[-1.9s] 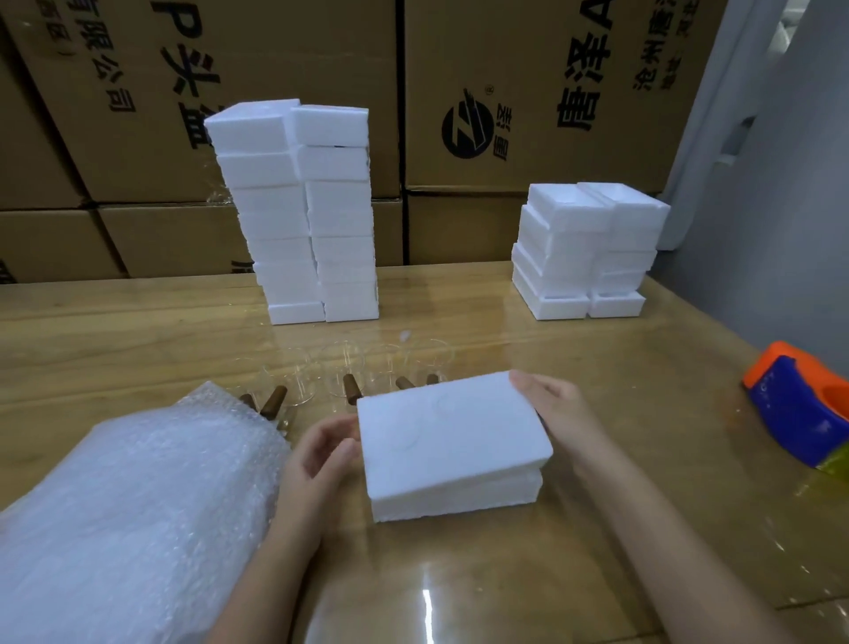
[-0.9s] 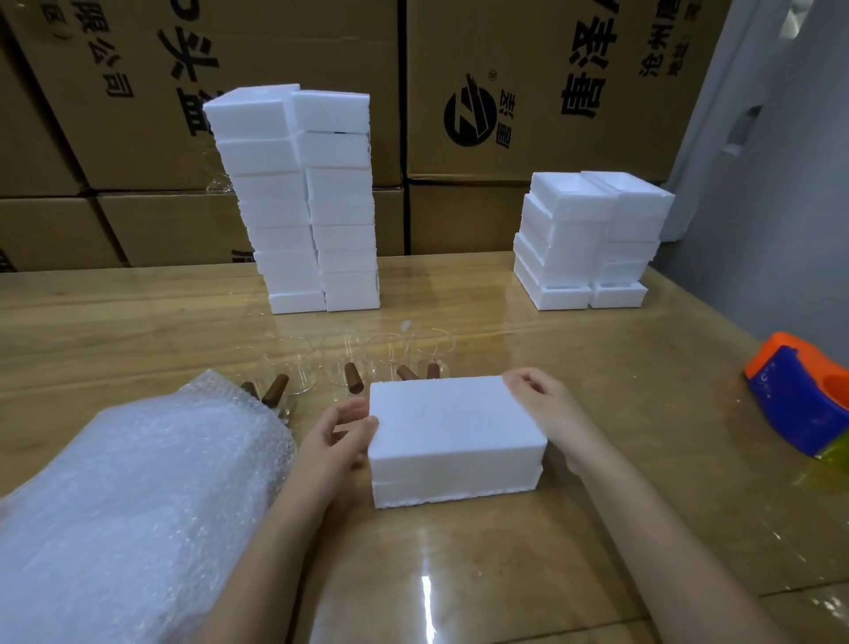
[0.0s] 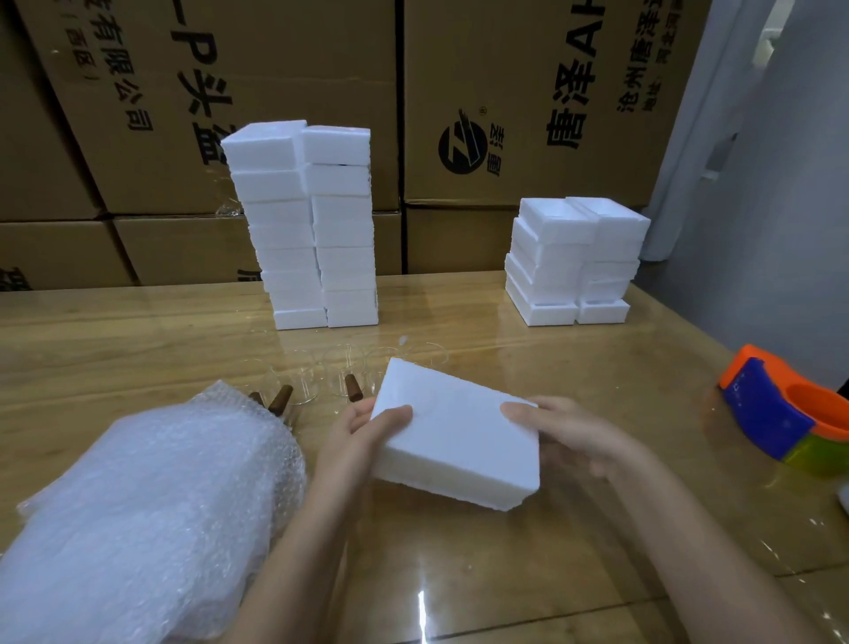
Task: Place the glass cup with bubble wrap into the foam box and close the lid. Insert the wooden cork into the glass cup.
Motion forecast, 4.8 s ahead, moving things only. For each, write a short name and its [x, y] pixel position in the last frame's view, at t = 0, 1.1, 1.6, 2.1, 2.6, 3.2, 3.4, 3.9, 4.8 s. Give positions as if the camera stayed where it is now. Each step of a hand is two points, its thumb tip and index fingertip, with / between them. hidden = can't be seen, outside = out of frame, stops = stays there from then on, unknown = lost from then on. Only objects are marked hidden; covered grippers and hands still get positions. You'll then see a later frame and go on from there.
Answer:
white foam box with lid: [455, 433] [464, 270] [407, 277] [400, 288] stops
left hand: [407, 414]/[398, 403] [439, 432]/[423, 458] [433, 426]/[422, 450] [434, 427]/[424, 447] [434, 426]/[422, 448] [434, 424]/[423, 445] [435, 425]/[424, 446] [435, 427]/[422, 450] [405, 413]/[406, 439]
right hand: [499, 410]/[496, 418] [486, 280]/[490, 292] [411, 272]/[428, 287] [411, 284]/[421, 293] [416, 281]/[422, 284] [401, 285]/[418, 274] [400, 285]/[418, 275] [399, 286]/[416, 275] [415, 402]/[405, 384]

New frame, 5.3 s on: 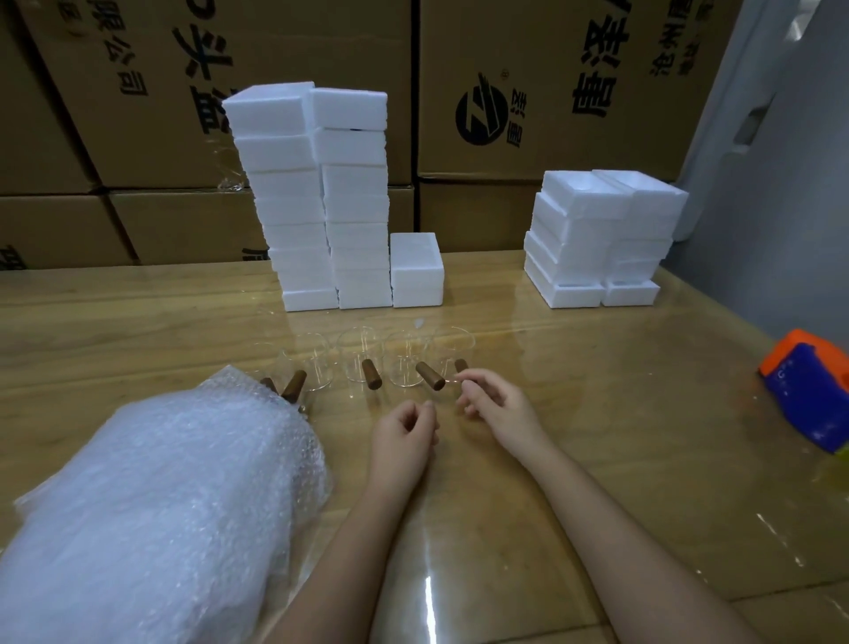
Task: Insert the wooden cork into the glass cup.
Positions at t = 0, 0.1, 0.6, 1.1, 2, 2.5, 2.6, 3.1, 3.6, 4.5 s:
glass cup with wooden handle: [455, 351] [453, 354] [476, 389] [445, 378] [431, 378] [436, 389] [441, 393] [450, 407] [428, 398] [469, 396]
left hand: [428, 404]/[432, 431] [429, 406]/[433, 434] [428, 402]/[433, 431] [445, 393]/[439, 381] [409, 390]/[435, 380] [442, 409]/[436, 376] [442, 414]/[442, 381] [445, 446]/[453, 389] [432, 370]/[425, 378] [463, 396]/[452, 360]
right hand: [462, 384]/[452, 380] [473, 381]/[462, 379] [508, 377]/[532, 390] [489, 372]/[504, 374] [454, 391]/[465, 423] [469, 393]/[463, 402] [474, 397]/[471, 396] [490, 371]/[484, 395] [452, 390]/[456, 383] [492, 369]/[449, 363]

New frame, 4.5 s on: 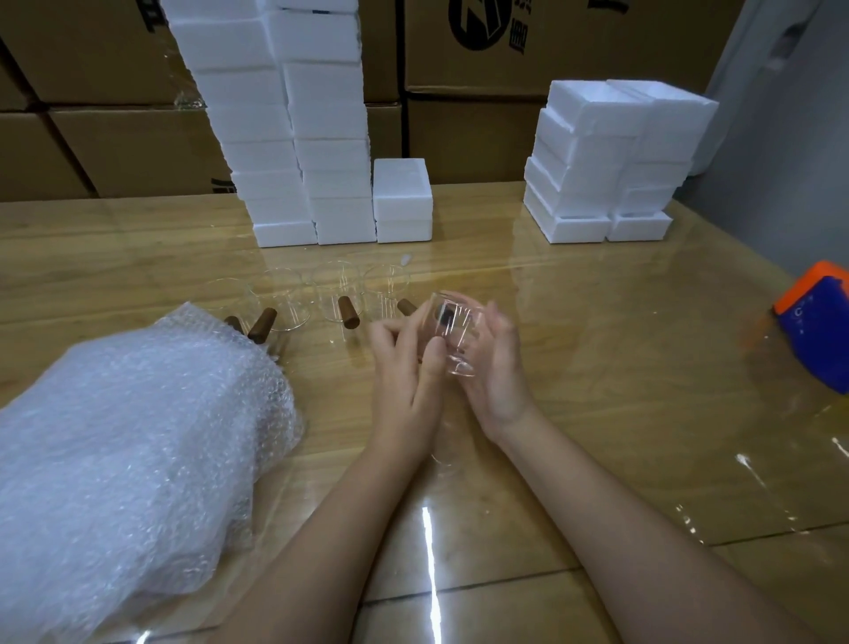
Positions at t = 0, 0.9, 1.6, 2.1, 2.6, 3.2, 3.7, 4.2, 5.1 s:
glass cup with wooden handle: [454, 333] [457, 328] [443, 343] [428, 330] [432, 352] [408, 334] [406, 334] [413, 325] [401, 332]
left hand: [442, 330]/[433, 292] [424, 338]/[418, 325] [458, 345]/[441, 322] [447, 350]/[406, 292] [455, 343]/[435, 319] [449, 340]/[395, 294] [439, 350]/[405, 297] [425, 331]/[425, 325] [440, 349]/[399, 301]
right hand: [477, 300]/[430, 295] [491, 293]/[437, 308] [485, 300]/[433, 311] [446, 311]/[429, 292] [467, 297]/[398, 333] [448, 334]/[428, 331] [439, 339]/[420, 309] [401, 356]/[389, 320] [410, 351]/[420, 307]

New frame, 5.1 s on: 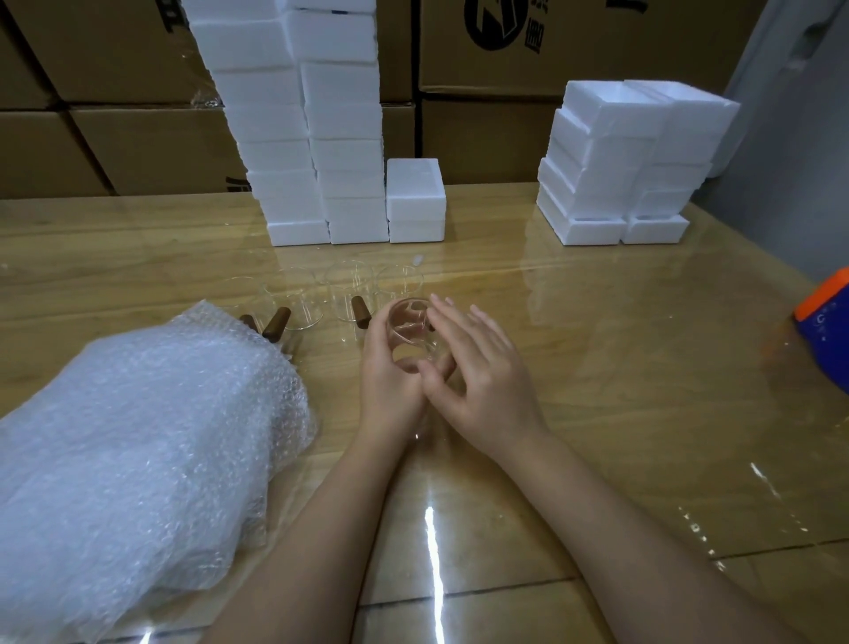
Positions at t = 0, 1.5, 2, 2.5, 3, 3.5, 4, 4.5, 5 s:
glass cup with wooden handle: [415, 333] [444, 350] [445, 358] [459, 348] [450, 353] [472, 335] [452, 350] [444, 356] [459, 359]
left hand: [453, 351]/[413, 302] [481, 370]/[437, 311] [380, 313]/[436, 318] [341, 308]/[421, 312] [366, 307]/[438, 315] [355, 304]/[435, 320] [381, 312]/[430, 308] [430, 321]/[444, 325] [448, 331]/[453, 314]
right hand: [425, 353]/[434, 309] [452, 327]/[443, 297] [413, 374]/[433, 309] [432, 356]/[456, 303] [424, 368]/[445, 306] [451, 339]/[478, 292] [422, 356]/[447, 307] [449, 323]/[440, 316] [461, 313]/[434, 319]

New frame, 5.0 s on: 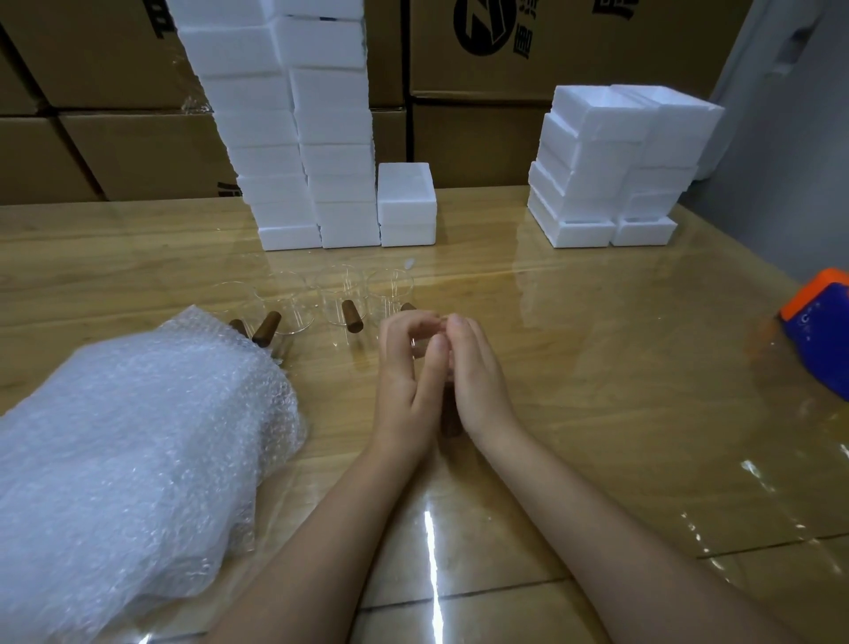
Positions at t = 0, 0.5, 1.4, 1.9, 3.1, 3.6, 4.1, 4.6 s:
glass cup with wooden handle: [447, 361] [438, 352] [436, 367] [433, 351] [432, 336] [421, 325] [415, 315] [424, 314]
left hand: [436, 334]/[440, 317] [406, 318]/[429, 318] [407, 319]/[451, 348] [441, 341]/[432, 327] [411, 319]/[438, 327] [409, 330]/[409, 322] [390, 326]/[396, 330] [401, 327]/[418, 318]
right hand: [449, 316]/[423, 322] [426, 344]/[436, 305] [460, 324]/[433, 307] [459, 318]/[433, 326] [480, 303]/[480, 305] [471, 326]/[451, 323] [444, 324]/[427, 317] [449, 319]/[441, 308]

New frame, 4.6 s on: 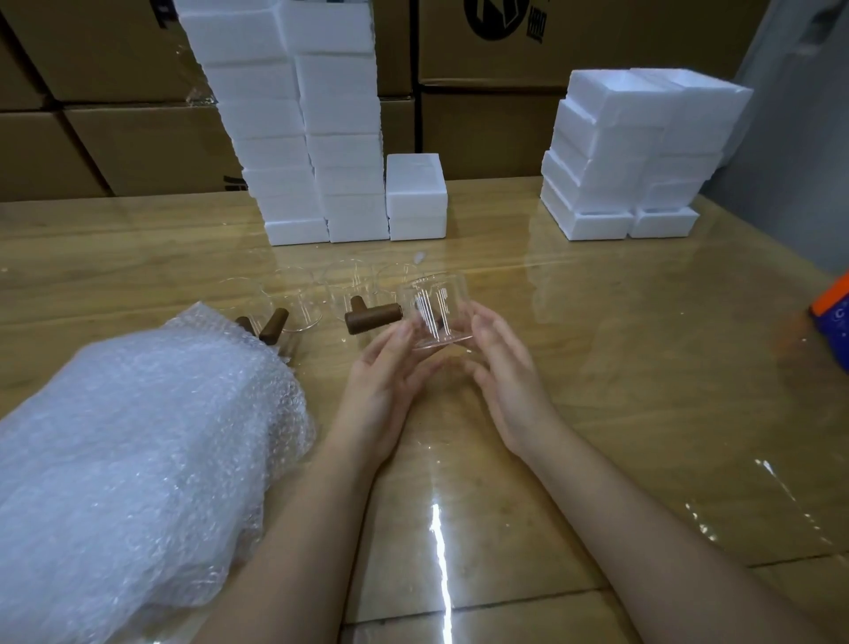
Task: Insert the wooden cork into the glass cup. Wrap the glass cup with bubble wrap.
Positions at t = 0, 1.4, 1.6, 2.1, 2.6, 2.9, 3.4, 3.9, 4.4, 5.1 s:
glass cup with wooden handle: [436, 311] [440, 318] [434, 323] [442, 320] [440, 324] [450, 323] [454, 339] [484, 343] [489, 350] [489, 350]
bubble wrap sheet: [149, 449] [149, 449] [149, 449] [149, 449] [149, 449] [149, 449] [149, 449] [125, 434] [127, 428] [373, 330]
left hand: [413, 325]/[431, 315] [423, 325]/[426, 313] [403, 319]/[425, 315] [417, 336]/[403, 303] [442, 345]/[406, 291] [449, 360]/[425, 295] [444, 372]/[433, 308] [267, 360]/[235, 359] [214, 344]/[216, 363] [430, 311]/[372, 283]
right hand: [464, 316]/[454, 304] [515, 296]/[512, 304] [501, 306]/[502, 307] [506, 297]/[502, 324] [503, 313]/[494, 312] [507, 309]/[503, 308] [494, 318]/[488, 342] [519, 330]/[508, 336] [550, 311]/[549, 310] [405, 280]/[406, 287]

